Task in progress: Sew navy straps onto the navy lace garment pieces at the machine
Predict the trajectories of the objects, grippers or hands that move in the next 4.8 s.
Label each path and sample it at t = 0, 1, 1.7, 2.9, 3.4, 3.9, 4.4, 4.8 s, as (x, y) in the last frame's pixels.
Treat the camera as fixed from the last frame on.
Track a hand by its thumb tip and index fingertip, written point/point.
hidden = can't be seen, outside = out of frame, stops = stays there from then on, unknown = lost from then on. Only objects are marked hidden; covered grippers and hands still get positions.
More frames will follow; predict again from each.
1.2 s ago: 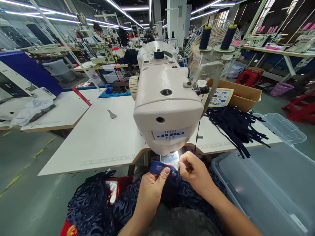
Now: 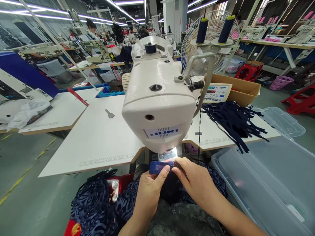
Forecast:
navy lace garment piece: (171, 182) (171, 183) (173, 188) (182, 188) (185, 188) (184, 186) (180, 189) (179, 189)
orange thread snips: hidden (181, 165) (189, 176) (217, 131) (223, 134) stops
left hand: (169, 167)/(170, 160) (167, 168)/(170, 159) (169, 173)/(169, 164) (157, 181)/(153, 193) (168, 173)/(172, 176) (174, 177)/(175, 180) stops
right hand: (176, 169)/(171, 165) (176, 168)/(176, 163) (175, 174)/(174, 172) (210, 132)/(211, 129) (200, 134)/(200, 135) (193, 163)/(187, 159) (186, 176)/(178, 172) (184, 177)/(176, 172)

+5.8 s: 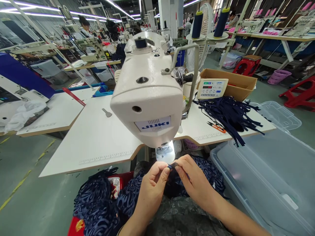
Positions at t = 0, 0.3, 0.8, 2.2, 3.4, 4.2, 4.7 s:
left hand: (169, 170)/(173, 169) (169, 170)/(173, 168) (169, 169)/(173, 167) (171, 171)/(174, 175) (169, 174)/(174, 173) (165, 175)/(172, 172) (166, 174)/(172, 174)

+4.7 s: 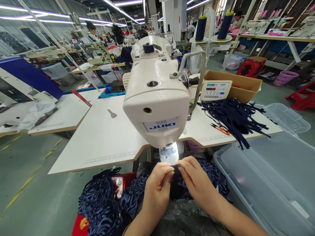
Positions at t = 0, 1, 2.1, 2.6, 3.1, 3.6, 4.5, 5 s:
navy lace garment piece: (178, 185) (186, 183) (188, 189) (179, 187) (178, 191) (175, 187) stops
left hand: (171, 175)/(176, 175) (176, 177)/(178, 183) (178, 187)/(182, 171) (174, 180)/(179, 179) (168, 175)/(170, 173) (167, 174)/(165, 175) (168, 174)/(167, 175) (171, 177)/(169, 176)
right hand: (182, 169)/(174, 169) (183, 172)/(186, 178) (186, 168)/(187, 176) (181, 181)/(177, 181) (176, 178)/(179, 187) (180, 176)/(177, 175) (181, 173)/(177, 171) (179, 175)/(177, 180)

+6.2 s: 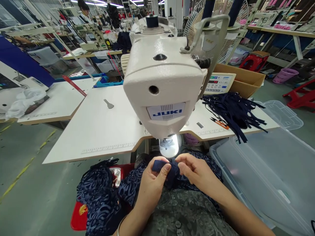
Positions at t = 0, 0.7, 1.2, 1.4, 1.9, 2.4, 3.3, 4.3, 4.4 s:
left hand: (169, 165)/(167, 165) (175, 168)/(173, 167) (171, 166)/(172, 168) (170, 164)/(170, 169) (173, 167)/(170, 174) (171, 163)/(173, 165) (172, 164)/(173, 169) (172, 165)/(173, 168) (171, 164)/(171, 167)
right hand: (180, 164)/(177, 166) (178, 169)/(176, 173) (182, 162)/(179, 164) (181, 167)/(178, 166) (180, 166)/(178, 171) (180, 166)/(176, 166) (174, 167)/(177, 169) (179, 163)/(176, 166) (180, 164)/(176, 166)

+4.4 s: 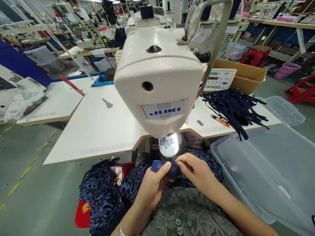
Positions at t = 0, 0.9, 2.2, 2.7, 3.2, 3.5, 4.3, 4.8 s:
right hand: (180, 163)/(176, 165) (185, 159)/(185, 162) (181, 160)/(180, 165) (180, 163)/(177, 163) (179, 164)/(178, 169) (179, 165)/(178, 168) (179, 164)/(177, 167) (178, 170)/(175, 169)

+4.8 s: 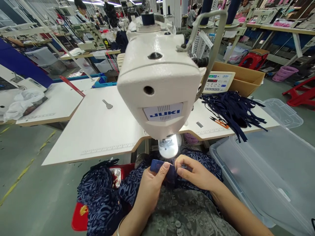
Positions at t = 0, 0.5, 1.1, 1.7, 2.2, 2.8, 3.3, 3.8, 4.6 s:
left hand: (169, 164)/(171, 167) (168, 163)/(171, 165) (172, 166)/(173, 164) (166, 168)/(170, 167) (166, 159)/(168, 155) (168, 158)/(171, 156) (169, 159)/(172, 158) (168, 157)/(170, 157) (168, 159)/(168, 171)
right hand: (178, 171)/(175, 170) (179, 166)/(178, 172) (177, 162)/(179, 171) (172, 164)/(173, 171) (174, 155)/(170, 156) (175, 156)/(170, 157) (175, 155)/(173, 159) (177, 154)/(173, 155) (171, 155)/(170, 157)

